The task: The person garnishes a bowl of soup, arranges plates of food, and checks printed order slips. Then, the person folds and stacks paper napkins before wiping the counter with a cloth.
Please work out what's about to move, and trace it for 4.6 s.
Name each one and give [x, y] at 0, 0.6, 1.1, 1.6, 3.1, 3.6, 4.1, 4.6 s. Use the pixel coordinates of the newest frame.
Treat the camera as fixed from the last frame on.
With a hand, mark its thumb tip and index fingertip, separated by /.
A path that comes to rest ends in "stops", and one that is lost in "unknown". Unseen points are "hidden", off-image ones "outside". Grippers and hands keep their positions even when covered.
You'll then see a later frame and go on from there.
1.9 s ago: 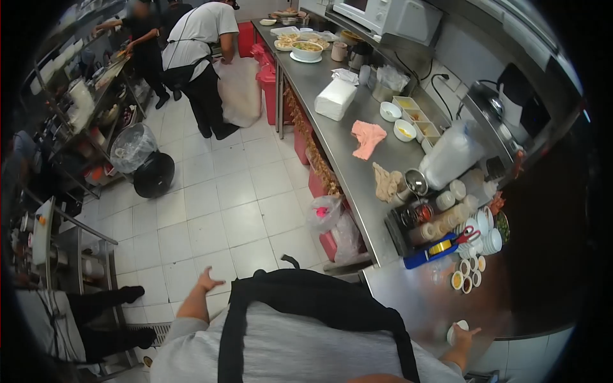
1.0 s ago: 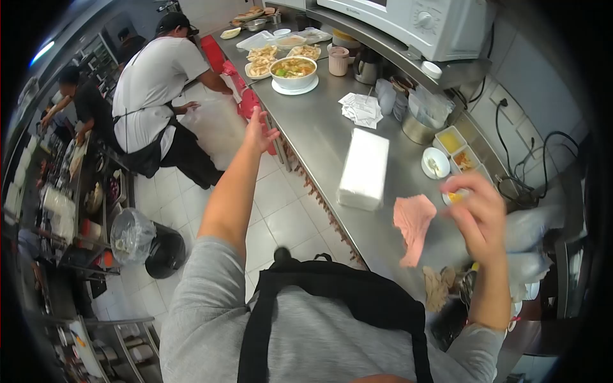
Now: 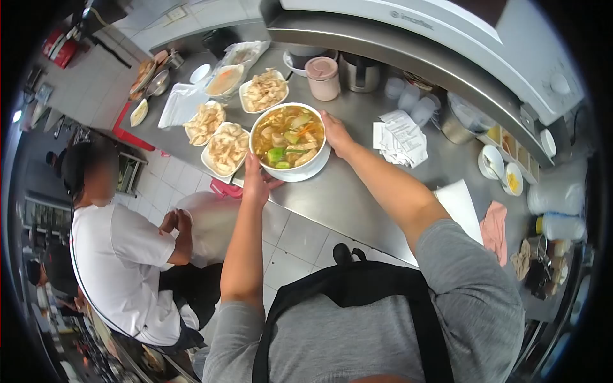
white bowl of vegetable soup with underplate: [288, 139] [429, 199] [509, 282] [488, 277] [504, 223] stops
pink cloth: [494, 230] [494, 230] [494, 230] [494, 230] [514, 243] [505, 263] [511, 255] [509, 256]
left hand: [253, 152]/[255, 150] [402, 219]/[385, 197] [500, 293]/[494, 277] [476, 290]/[471, 276] [503, 255]/[487, 249] [501, 256]/[488, 250] [429, 262]/[427, 252] [410, 229]/[411, 217]
right hand: [323, 112]/[315, 113] [487, 186]/[469, 176] [541, 281]/[532, 270] [522, 269]/[511, 258] [524, 245]/[524, 236] [521, 269]/[520, 260] [517, 261]/[520, 256] [517, 259]/[518, 253]

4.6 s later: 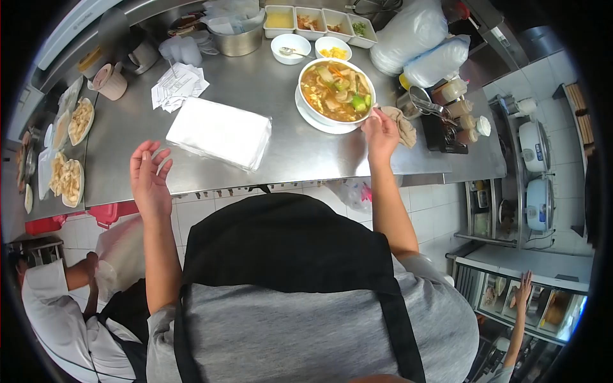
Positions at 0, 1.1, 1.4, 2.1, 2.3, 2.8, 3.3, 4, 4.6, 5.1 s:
pink cloth: [371, 124] hidden hidden [401, 125] stops
square white dish of fried strips: [71, 182] [71, 182] [71, 182] [74, 212] [79, 222] [187, 137] [469, 210] [509, 161] [476, 78] [462, 67]
square white dish of fried strips: [81, 121] [81, 121] [81, 121] [84, 142] [89, 172] [352, 243] [462, 261] [508, 210] [499, 114] [475, 81]
left hand: [144, 153]/[149, 142] [92, 227]/[95, 224] [73, 206]/[75, 208] [79, 229]/[77, 226] [83, 244]/[81, 236] [169, 198]/[169, 163] [457, 211]/[458, 199] [505, 164]/[502, 156] [478, 88]/[475, 86] [471, 79]/[460, 76]
right hand: [373, 117]/[372, 111] [93, 156]/[93, 150] [93, 118]/[102, 107] [91, 138]/[91, 143] [104, 169]/[107, 164] [379, 263]/[376, 237] [453, 282]/[456, 275] [506, 225]/[505, 220] [502, 125]/[500, 121] [483, 90]/[478, 89]

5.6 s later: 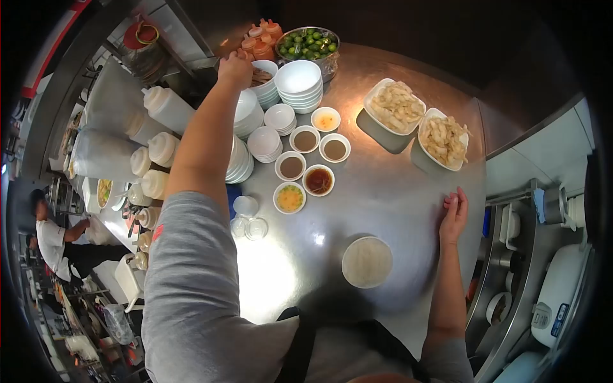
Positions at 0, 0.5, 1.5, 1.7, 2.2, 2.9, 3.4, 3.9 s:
wooden clothespin: hidden [253, 74] [426, 156] hidden hidden hidden hidden hidden
left hand: [245, 72]/[245, 65] [238, 83]/[239, 72] [343, 275]/[358, 246] [269, 350]/[268, 334] [233, 368]/[229, 355] [155, 329]/[149, 320] [109, 275]/[113, 272] [76, 212]/[78, 213]
right hand: [456, 197]/[458, 188] [455, 198]/[458, 189] [429, 163]/[432, 153] [412, 139]/[414, 135] unknown

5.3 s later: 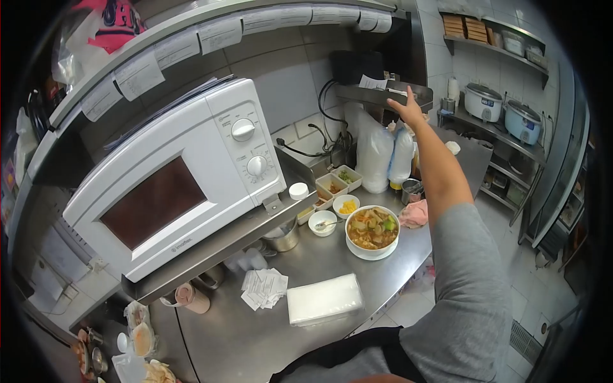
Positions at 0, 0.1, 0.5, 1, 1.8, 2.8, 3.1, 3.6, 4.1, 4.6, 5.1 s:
square white dish of fried strips: [161, 373] [163, 376] [215, 377] [451, 247] [483, 178] [459, 169] [462, 165] [460, 167] stops
left hand: [159, 372]/[162, 370] [160, 375]/[163, 373] outside [449, 259]/[439, 254] [480, 176]/[473, 175] [469, 172]/[454, 174] [477, 167]/[465, 153] [469, 165]/[463, 161] [465, 162]/[464, 160] [469, 173]/[464, 169] [465, 186]/[458, 182]
right hand: [388, 101]/[410, 87] [388, 101]/[411, 86] [424, 136]/[435, 113] [483, 232]/[472, 229] [499, 166]/[494, 167] [459, 150]/[457, 150] [465, 149]/[463, 147] [477, 165]/[476, 162] [469, 161]/[468, 159] [460, 138]/[460, 135] [385, 119]/[383, 120]

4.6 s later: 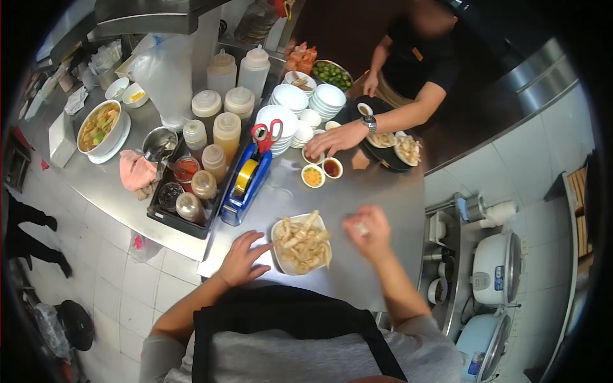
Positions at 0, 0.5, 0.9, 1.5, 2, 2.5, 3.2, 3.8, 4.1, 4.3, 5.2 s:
square white dish of fried strips: [302, 243] [302, 243] [302, 243] [302, 243] [302, 243] [301, 243] [303, 237] [351, 216] [385, 200] [388, 198] [383, 189]
small white bowl of rice: [361, 229] [361, 229] [361, 229] [361, 229] [361, 229] [361, 229] [367, 224] [375, 227] [373, 265] [366, 282] hidden
wooden clothespin: hidden hidden hidden [307, 59] [337, 206] [318, 225] [330, 212] [377, 198] hidden hidden hidden
left hand: [267, 267]/[268, 252] [255, 262]/[255, 244] [253, 262]/[253, 244] [248, 260]/[252, 246] [255, 263]/[256, 250] [284, 260]/[277, 242] [285, 253]/[277, 232] [332, 224]/[327, 207] [373, 204]/[368, 191] [376, 202]/[375, 191] [83, 208]/[79, 197]
right hand: [347, 224]/[354, 221] [314, 60]/[311, 58] [314, 77]/[314, 76] [304, 57]/[309, 58] [344, 202]/[351, 197] [322, 218]/[318, 213] [362, 234]/[376, 199] [369, 247]/[385, 210] [364, 280]/[385, 245] [356, 297]/[381, 263] [104, 175]/[94, 175]

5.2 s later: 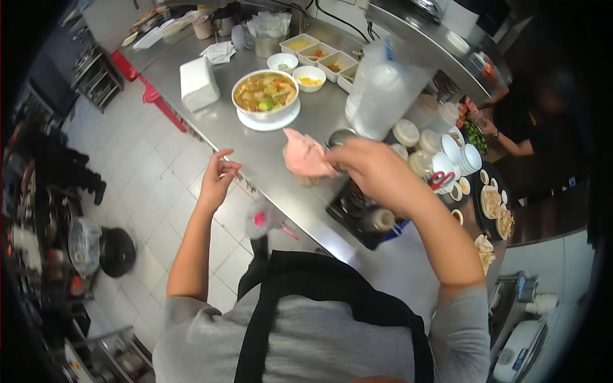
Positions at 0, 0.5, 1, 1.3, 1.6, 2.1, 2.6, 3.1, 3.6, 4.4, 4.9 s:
left hand: [237, 170]/[235, 156] [235, 125]/[232, 109] stops
right hand: [349, 168]/[333, 160] [334, 59]/[338, 59] [344, 59]/[349, 59] [278, 67]/[277, 64] [272, 59]/[272, 56] [347, 57]/[353, 61] [365, 76]/[367, 78] [359, 72]/[359, 69] [284, 89]/[284, 82] [309, 84]/[307, 89] [301, 97]/[288, 100]

